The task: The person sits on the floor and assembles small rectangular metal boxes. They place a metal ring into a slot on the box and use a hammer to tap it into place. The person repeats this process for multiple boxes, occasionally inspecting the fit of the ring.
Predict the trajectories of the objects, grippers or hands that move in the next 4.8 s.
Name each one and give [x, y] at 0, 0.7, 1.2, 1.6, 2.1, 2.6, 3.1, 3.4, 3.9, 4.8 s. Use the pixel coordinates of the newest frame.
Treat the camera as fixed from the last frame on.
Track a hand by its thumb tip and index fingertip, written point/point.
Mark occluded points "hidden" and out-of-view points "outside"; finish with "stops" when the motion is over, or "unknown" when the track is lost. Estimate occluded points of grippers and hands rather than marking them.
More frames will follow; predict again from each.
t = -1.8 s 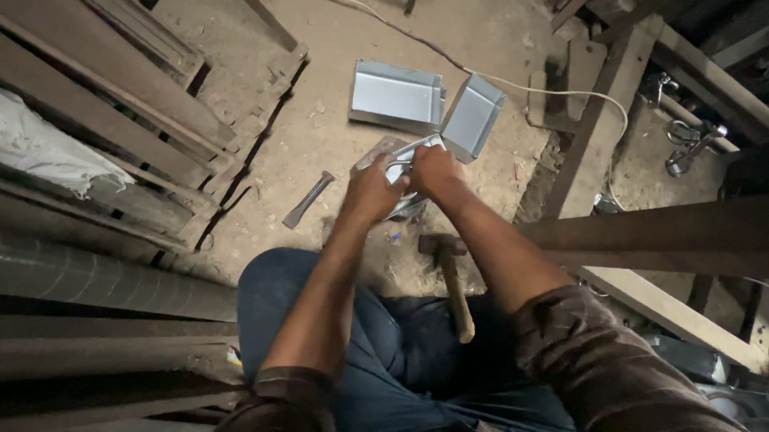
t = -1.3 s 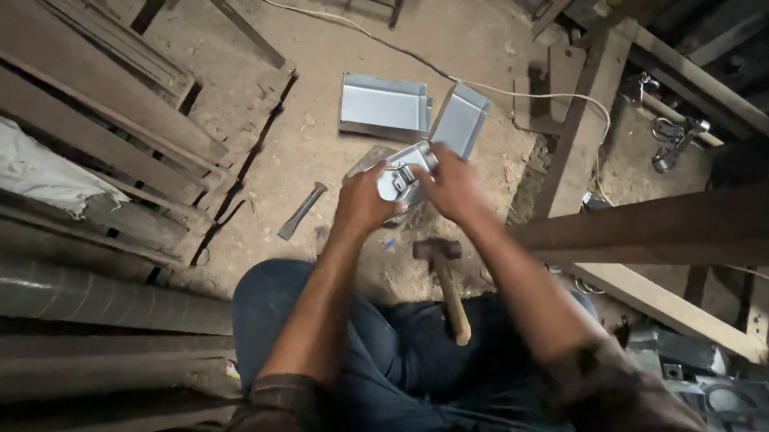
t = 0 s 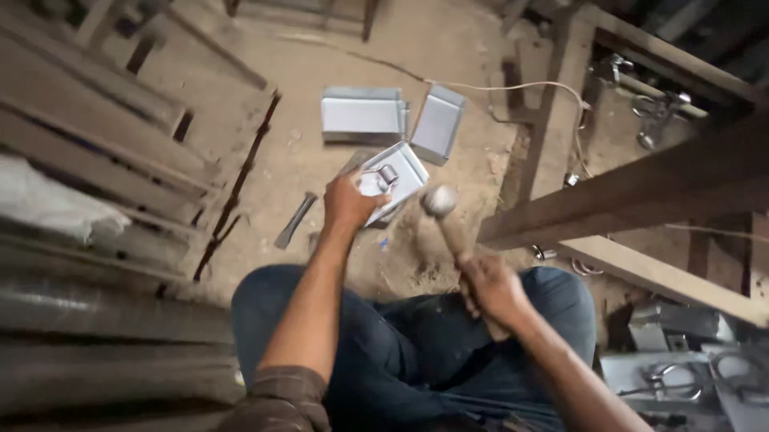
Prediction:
metal box with ring slot: [387, 180] [369, 182] [371, 184] [372, 187] [377, 194] [388, 204] [332, 216] [377, 234] [488, 262] [394, 203]
shiny metal ring: [377, 181] [370, 184] [368, 187] [369, 194] [365, 204] [376, 211] [327, 222] hidden hidden hidden
hammer with wooden handle: [457, 242] [413, 189] [396, 189] [406, 208] [449, 259] [499, 328] [499, 328] [499, 328] [499, 328] [456, 280]
left hand: [385, 205]/[367, 185] [381, 201]/[362, 174] [375, 203]/[358, 179] [368, 202]/[357, 176] [329, 189]/[319, 169] [351, 233]/[356, 228] [349, 267]/[347, 241] [468, 282]/[455, 256] [418, 243]/[443, 232] [345, 180]/[360, 198]
right hand: [463, 258]/[461, 281] [421, 200]/[425, 225] [408, 202]/[416, 231] [418, 218]/[423, 238] [457, 278]/[468, 271] [446, 335]/[459, 296] [583, 400]/[658, 384] [574, 412]/[639, 381] [583, 390]/[641, 361] [455, 298]/[455, 281]

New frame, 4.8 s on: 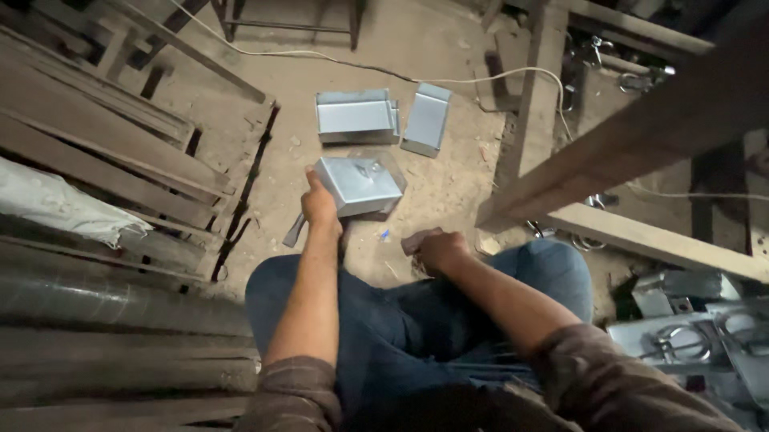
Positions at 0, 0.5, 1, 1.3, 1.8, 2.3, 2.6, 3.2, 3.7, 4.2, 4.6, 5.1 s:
metal box with ring slot: [359, 185] [356, 182] [358, 187] [360, 178] [371, 179] [462, 234] [505, 248] [495, 263] [505, 253] [485, 240] [485, 241] [492, 247]
shiny metal ring: hidden hidden hidden hidden hidden [454, 246] [512, 272] [526, 244] [529, 248] [504, 275] [507, 280] [524, 286]
hammer with wooden handle: [427, 250] [442, 207] [401, 173] [418, 186] [460, 231] hidden hidden hidden hidden [470, 256] stops
left hand: [308, 167]/[329, 185] [307, 165]/[323, 189] [308, 170]/[327, 189] [316, 173]/[332, 198] [324, 167]/[337, 185] [469, 301]/[440, 279] [514, 339]/[499, 321] [516, 213]/[548, 164] [514, 242]/[524, 220] [503, 319]/[505, 311] [500, 320]/[508, 311] [524, 320]/[515, 304]
right hand: [428, 267]/[429, 253] [437, 206]/[443, 221] [399, 178]/[399, 185] [415, 194]/[420, 196] [455, 264]/[457, 231] [510, 268]/[461, 253] [541, 282]/[491, 264] [545, 289]/[487, 265] [555, 283]/[487, 260] [534, 276]/[486, 256] [532, 275]/[488, 259] [539, 280]/[491, 257]

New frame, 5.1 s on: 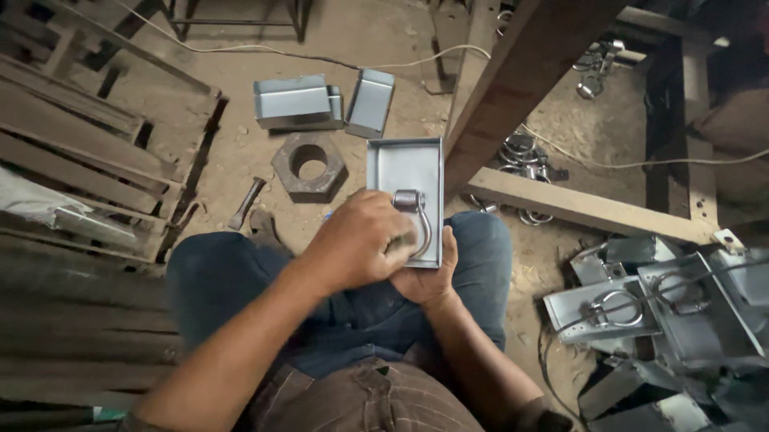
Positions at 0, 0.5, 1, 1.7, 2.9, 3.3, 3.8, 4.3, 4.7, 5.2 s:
metal box with ring slot: [406, 199] [415, 191] [406, 196] [393, 192] [353, 214] [354, 224] [350, 219] [293, 152] [296, 144] [296, 143]
shiny metal ring: [411, 222] [415, 211] [402, 196] [394, 190] hidden hidden hidden [301, 165] [306, 160] [311, 160]
hammer with wooden handle: [358, 196] [358, 196] hidden hidden hidden hidden hidden [370, 202] [376, 199] [322, 140]
left hand: [411, 254]/[405, 240] [413, 275]/[421, 234] [405, 213]/[396, 188] [384, 200]/[390, 178] [280, 186]/[319, 193] [298, 193]/[329, 207] [336, 198]/[339, 202] [318, 192]/[318, 183] [321, 189]/[319, 185] [324, 187]/[322, 186]
right hand: [452, 228]/[407, 209] [460, 226]/[413, 201] [450, 226]/[414, 205] [442, 223]/[397, 200] [406, 235]/[420, 191] [393, 217]/[390, 205] [402, 214]/[390, 204] [364, 226]/[378, 209] [376, 212]/[383, 214] [339, 157]/[333, 172]

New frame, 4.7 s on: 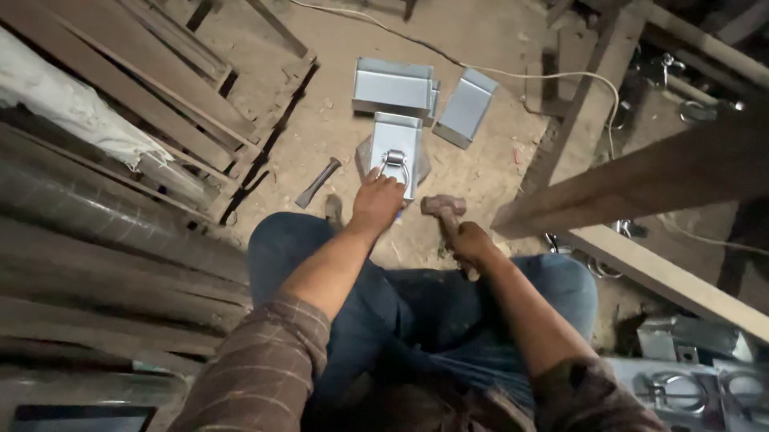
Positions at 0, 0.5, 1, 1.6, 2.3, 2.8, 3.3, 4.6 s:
metal box with ring slot: [394, 155] [394, 154] [392, 152] [418, 159] outside outside outside outside
shiny metal ring: [393, 168] [397, 169] [395, 169] [410, 167] outside hidden hidden hidden
hammer with wooden handle: [451, 228] [432, 167] [419, 173] [476, 231] [455, 232] stops
left hand: [398, 202]/[397, 197] [402, 201]/[400, 198] [401, 199]/[400, 199] [413, 198]/[414, 188] outside [549, 350]/[564, 326] unknown
right hand: [446, 240]/[450, 244] [439, 186]/[426, 198] [422, 191]/[418, 208] [456, 249]/[468, 249] outside outside outside outside

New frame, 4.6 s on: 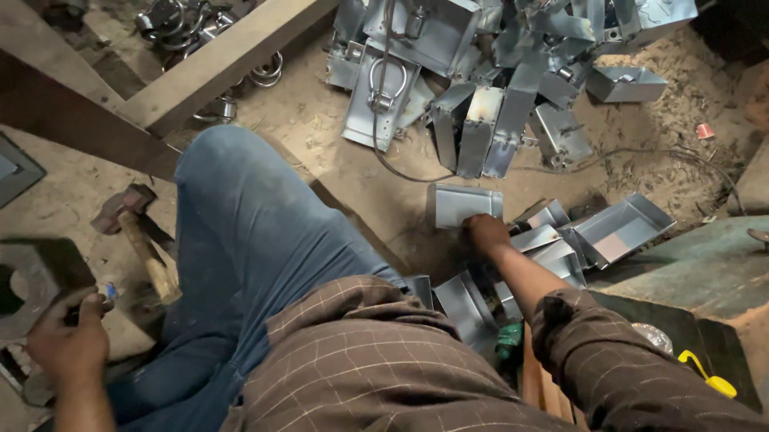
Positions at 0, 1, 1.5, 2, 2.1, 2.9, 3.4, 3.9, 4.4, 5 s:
hammer with wooden handle: [139, 238] [139, 238] [139, 238] [139, 238] [139, 238] [139, 238] [139, 238] [139, 238] [139, 238] [134, 252]
plain rectangular metal box: [466, 206] [426, 223] [335, 224] outside outside outside outside outside outside outside
left hand: [92, 303]/[95, 298] [81, 295]/[83, 290] [76, 308]/[73, 299] [28, 350]/[6, 328] [15, 360]/outside outside outside outside outside outside
right hand: [469, 234]/[466, 230] [441, 225]/[442, 228] [374, 185]/[366, 186] outside outside [100, 290]/[102, 260] [15, 430]/outside unknown

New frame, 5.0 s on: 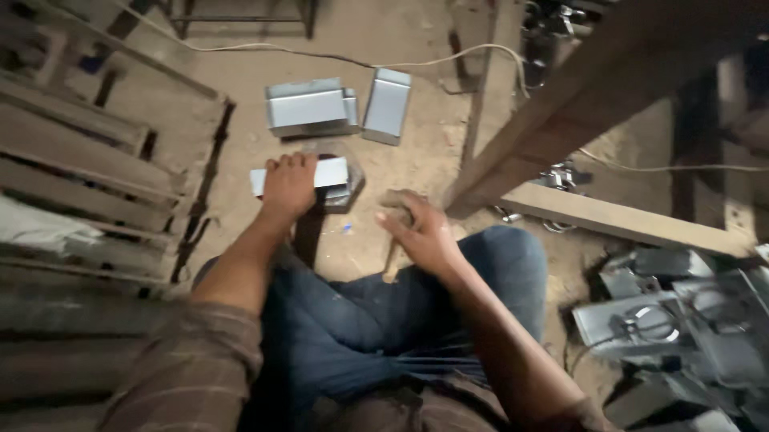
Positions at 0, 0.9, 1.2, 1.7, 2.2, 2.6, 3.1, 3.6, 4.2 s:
hammer with wooden handle: [396, 234] [434, 180] [410, 179] [395, 178] [397, 202] [394, 206] [387, 184] [423, 212] [410, 244]
plain rectangular metal box: [302, 179] [310, 181] [311, 183] [311, 185] [309, 181] [309, 183] [309, 181] [308, 179] [313, 189]
left hand: [305, 183]/[308, 163] [319, 183]/[320, 163] [317, 180]/[319, 166] [317, 180]/[318, 167] [316, 175]/[315, 165] [316, 171]/[315, 164] [317, 173]/[317, 167] [315, 171]/[316, 164] [315, 162]/[315, 161]
right hand: [381, 225]/[384, 203] [406, 213]/[422, 191] [382, 187]/[399, 184] [374, 190]/[396, 195] [374, 216]/[392, 214] [377, 221]/[393, 218] [369, 194]/[388, 191] [403, 222]/[412, 237] [395, 259]/[406, 272]

